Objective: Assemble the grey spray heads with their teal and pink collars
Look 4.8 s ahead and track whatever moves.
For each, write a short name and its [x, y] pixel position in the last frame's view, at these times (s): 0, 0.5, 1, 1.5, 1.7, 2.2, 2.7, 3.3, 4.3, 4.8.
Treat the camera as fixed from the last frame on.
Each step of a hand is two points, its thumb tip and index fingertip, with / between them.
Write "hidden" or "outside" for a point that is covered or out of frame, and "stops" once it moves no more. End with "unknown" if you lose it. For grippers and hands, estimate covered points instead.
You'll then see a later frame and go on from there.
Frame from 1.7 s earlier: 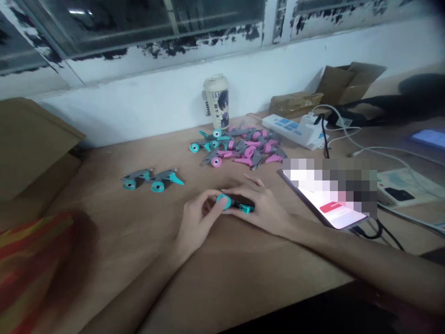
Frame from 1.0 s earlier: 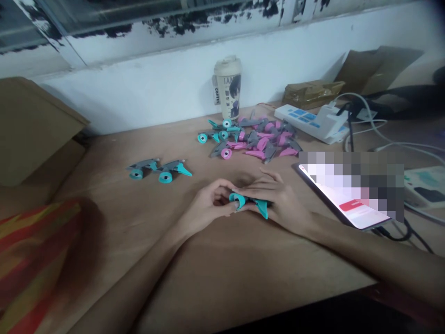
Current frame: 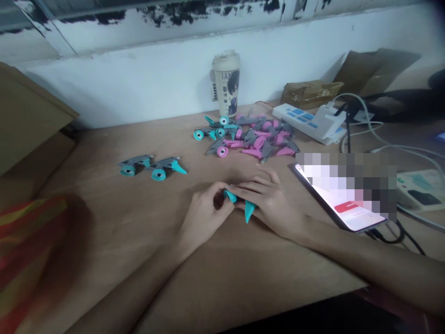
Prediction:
grey spray head with teal collar: [241, 203] [242, 201] [249, 187] [248, 197] [249, 198] [249, 198] [250, 198] [250, 196] [251, 199] [242, 199]
white ring gasket: hidden hidden [217, 178] [230, 194] [232, 197] [234, 197] [235, 196] [234, 194] [230, 196] [228, 196]
left hand: [230, 200]/[233, 195] [228, 198]/[230, 202] [213, 178]/[213, 186] [228, 193]/[223, 201] [230, 197]/[222, 205] [229, 201]/[231, 200] [228, 200]/[234, 197] [230, 199]/[233, 197] [231, 207]/[235, 211] [235, 202]/[232, 186]
right hand: [239, 201]/[225, 190] [237, 200]/[232, 182] [241, 194]/[240, 180] [237, 204]/[232, 192] [237, 205]/[233, 192] [238, 205]/[233, 193] [238, 204]/[234, 192] [239, 203]/[235, 192] [240, 202]/[236, 193] [237, 206]/[230, 189]

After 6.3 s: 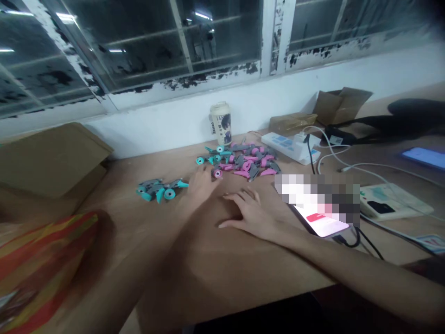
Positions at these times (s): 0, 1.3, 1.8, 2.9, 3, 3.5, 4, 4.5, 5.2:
grey spray head with pink collar: hidden [229, 208] [227, 209] [223, 209] [223, 209] [222, 207] [224, 206] [234, 198] [228, 207]
right hand: [220, 227]/[224, 199] [227, 215]/[217, 201] [228, 216]/[224, 211] [224, 219]/[217, 209] [223, 219]/[217, 210] [224, 218]/[218, 214] [226, 216]/[218, 213] [232, 206]/[227, 200] [225, 216]/[222, 206]

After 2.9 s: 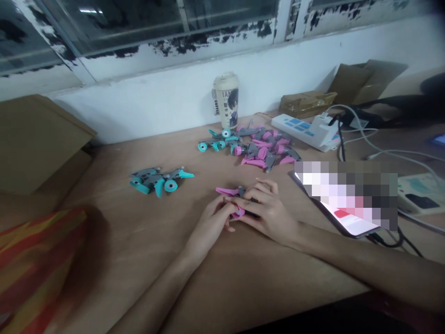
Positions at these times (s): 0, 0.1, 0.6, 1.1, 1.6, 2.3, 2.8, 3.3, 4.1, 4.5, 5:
grey spray head with pink collar: [240, 204] [239, 204] [239, 202] [241, 201] [252, 191] [249, 203] [250, 207] [250, 208] [249, 213] [247, 200] [180, 167]
white ring gasket: hidden hidden hidden hidden [235, 211] [243, 205] [244, 209] [244, 210] [243, 204] [243, 201] hidden
left hand: [237, 208]/[238, 211] [237, 207]/[237, 210] [234, 208]/[236, 211] [234, 208]/[233, 222] [230, 210]/[231, 218] [238, 208]/[234, 217] [239, 214]/[238, 214] [239, 214]/[239, 213] [240, 216]/[240, 217] [245, 212]/[232, 196] [176, 168]/[165, 159]
right hand: [239, 215]/[230, 203] [238, 215]/[231, 204] [239, 214]/[231, 209] [242, 211]/[232, 208] [248, 200]/[242, 192] [241, 212]/[238, 200] [243, 213]/[238, 205] [243, 214]/[238, 206] [244, 215]/[238, 212] [245, 205]/[239, 194] [237, 213]/[241, 181]

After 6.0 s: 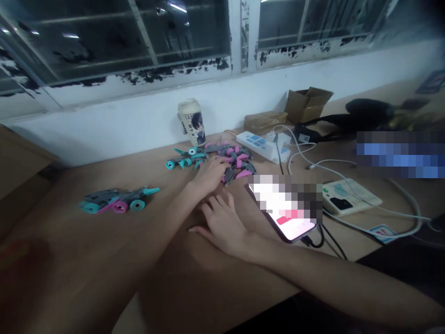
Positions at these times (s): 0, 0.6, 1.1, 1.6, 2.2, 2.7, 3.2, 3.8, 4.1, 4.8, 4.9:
grey spray head with pink collar: [224, 173] [190, 214] [200, 237] [199, 250] [198, 242] [195, 229] [200, 228] [205, 220] [203, 223] [198, 231] [198, 231]
left hand: [223, 170]/[233, 166] [189, 226]/[186, 212] [186, 248]/[192, 238] [187, 257]/[192, 248] [183, 251]/[194, 240] [186, 241]/[178, 235] [184, 242]/[187, 241] [174, 225]/[181, 227] [179, 233]/[183, 234] [180, 239]/[183, 236] [180, 240]/[182, 236]
right hand: [190, 228]/[203, 212] [178, 246]/[187, 206] [180, 259]/[182, 235] [177, 273]/[178, 250] [180, 260]/[177, 242] [190, 241]/[178, 232] [194, 238]/[186, 224] [194, 230]/[192, 218] [191, 235]/[186, 223] [186, 242]/[181, 230] [187, 241]/[180, 230]

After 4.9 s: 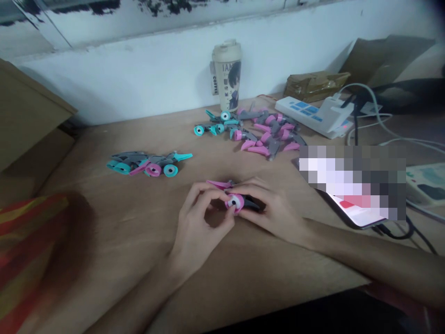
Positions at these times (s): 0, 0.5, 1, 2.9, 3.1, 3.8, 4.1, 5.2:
grey spray head with pink collar: [243, 200] [243, 202] [244, 203] [140, 155] [160, 166] [167, 165] [167, 167] [145, 197]
left hand: [227, 207]/[231, 203] [231, 209]/[232, 210] [231, 209]/[237, 206] [151, 163]/[133, 151] [163, 170]/[153, 161] [164, 175]/[158, 166] [168, 176]/[159, 165] [183, 184]/[175, 166]
right hand: [235, 209]/[228, 197] [236, 212]/[228, 199] [234, 214]/[228, 202] [237, 195]/[245, 178] [237, 196]/[243, 182] [236, 197]/[243, 187] [237, 195]/[243, 186] [244, 180]/[253, 153]

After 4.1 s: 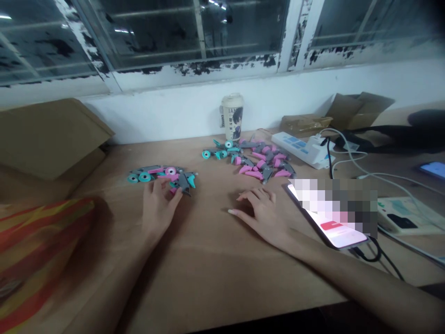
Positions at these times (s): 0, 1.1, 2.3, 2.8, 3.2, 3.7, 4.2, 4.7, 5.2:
grey spray head with teal collar: [135, 175] [135, 175] [139, 175] [147, 176] stops
grey spray head with teal collar: [188, 179] [188, 179] [172, 188] [172, 191] [173, 189] [168, 188] [169, 184] stops
grey spray head with pink collar: [166, 172] [166, 172] [166, 172] [166, 172] [173, 171] [173, 174] [178, 172] stops
grey spray head with pink collar: [179, 183] [158, 206] [158, 206] [158, 206] [159, 203] [157, 201] stops
grey spray head with pink collar: hidden [262, 174] [262, 174] [262, 174] [262, 174] [262, 174] [262, 174] [262, 196] [240, 227]
left hand: [179, 190]/[174, 180] [190, 197]/[186, 182] [156, 179]/[149, 172] [149, 179]/[146, 175] [169, 187]/[158, 178] [156, 178]/[150, 173] [218, 211]/[222, 203] [219, 210]/[221, 205] [230, 219]/[230, 217]
right hand: [233, 210]/[239, 204] [240, 198]/[250, 176] [176, 191]/[181, 173] [165, 193]/[172, 181] [170, 174]/[179, 163] [174, 180]/[177, 166] [258, 165]/[268, 164] [252, 198]/[255, 189] [226, 234]/[232, 217]

